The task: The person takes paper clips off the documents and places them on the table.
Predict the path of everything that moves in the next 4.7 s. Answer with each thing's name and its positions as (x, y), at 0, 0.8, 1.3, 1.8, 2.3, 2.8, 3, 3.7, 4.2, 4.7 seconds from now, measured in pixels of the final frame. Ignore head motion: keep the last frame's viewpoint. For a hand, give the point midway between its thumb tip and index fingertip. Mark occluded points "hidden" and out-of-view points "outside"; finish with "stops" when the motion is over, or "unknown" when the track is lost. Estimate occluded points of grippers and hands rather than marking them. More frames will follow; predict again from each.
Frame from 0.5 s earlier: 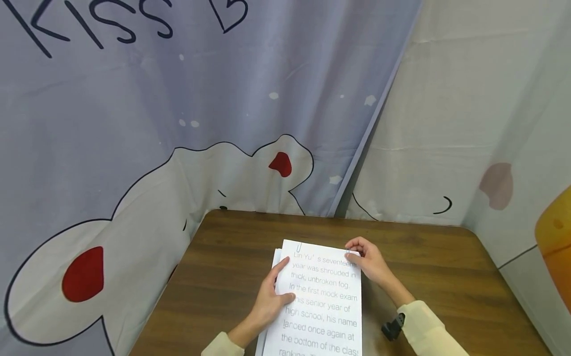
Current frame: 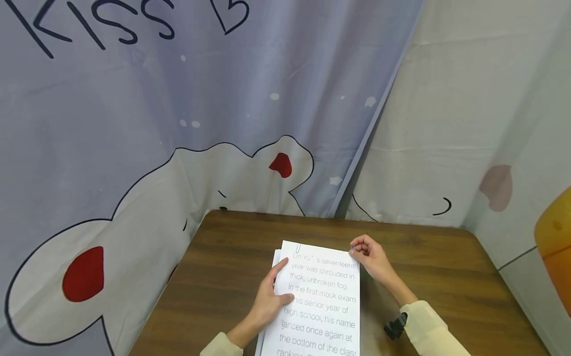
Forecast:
stack of printed sheets: (317, 303) (312, 301) (310, 301) (309, 300) (309, 301) (309, 301) (309, 300) (320, 303) (327, 307) (329, 309)
blue paper clip: (352, 249) (367, 250) (376, 258) (378, 265) (375, 275) (375, 276) (375, 276) hidden hidden hidden
left hand: (287, 276) (283, 275) (282, 274) (280, 274) (280, 275) (280, 275) (280, 275) (288, 278) (295, 281) (298, 282)
right hand: (347, 247) (360, 250) (370, 257) (371, 266) (370, 274) (370, 274) (370, 269) (355, 243) (344, 238) (326, 243)

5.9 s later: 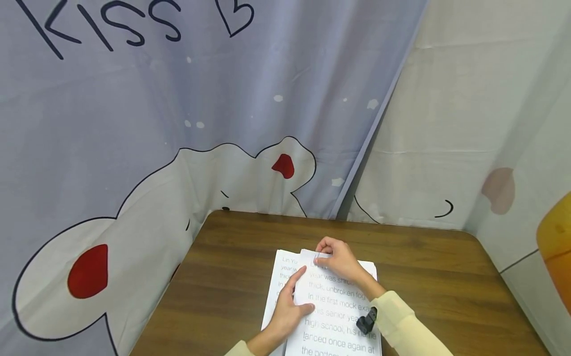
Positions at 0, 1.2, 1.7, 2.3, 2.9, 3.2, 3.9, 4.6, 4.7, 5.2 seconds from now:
blue paper clip: (317, 256) (317, 254) (319, 252) (320, 252) (324, 252) (330, 253) (333, 254) (345, 250) (346, 249) (357, 251)
right hand: (312, 255) (314, 252) (315, 250) (318, 249) (320, 250) (325, 249) (328, 251) (343, 243) (345, 243) (353, 247)

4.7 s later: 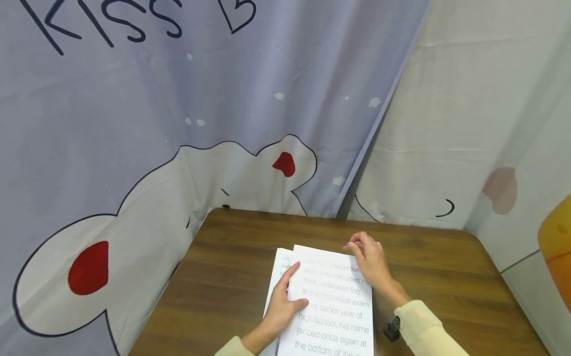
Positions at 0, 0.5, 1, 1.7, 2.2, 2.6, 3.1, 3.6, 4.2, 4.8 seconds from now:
stack of printed sheets: (329, 308) (327, 306) (325, 305) (325, 304) (320, 302) (316, 298) (307, 293) (300, 290) (288, 291) (269, 290)
blue paper clip: (346, 248) (357, 250) (362, 253) (369, 257) (378, 265) (381, 268) (383, 275) stops
left hand: (300, 280) (298, 278) (296, 278) (296, 278) (293, 275) (289, 272) (280, 266) (274, 263) (264, 261) (245, 259)
right hand: (345, 242) (353, 246) (359, 252) (365, 253) (373, 260) (375, 268) (378, 275) stops

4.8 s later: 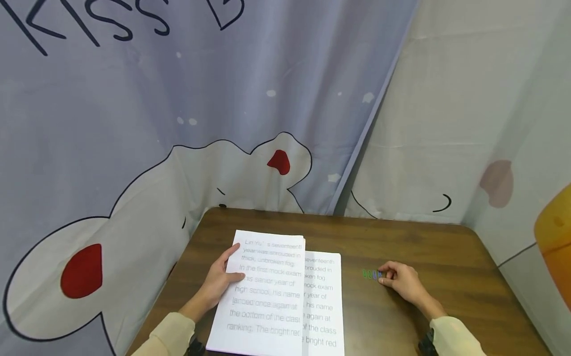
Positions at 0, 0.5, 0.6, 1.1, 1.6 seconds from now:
stack of printed sheets: (265, 289) (250, 285) (248, 285) (236, 287) (227, 288)
left hand: (241, 258) (228, 255) (227, 254) (216, 255) (208, 258)

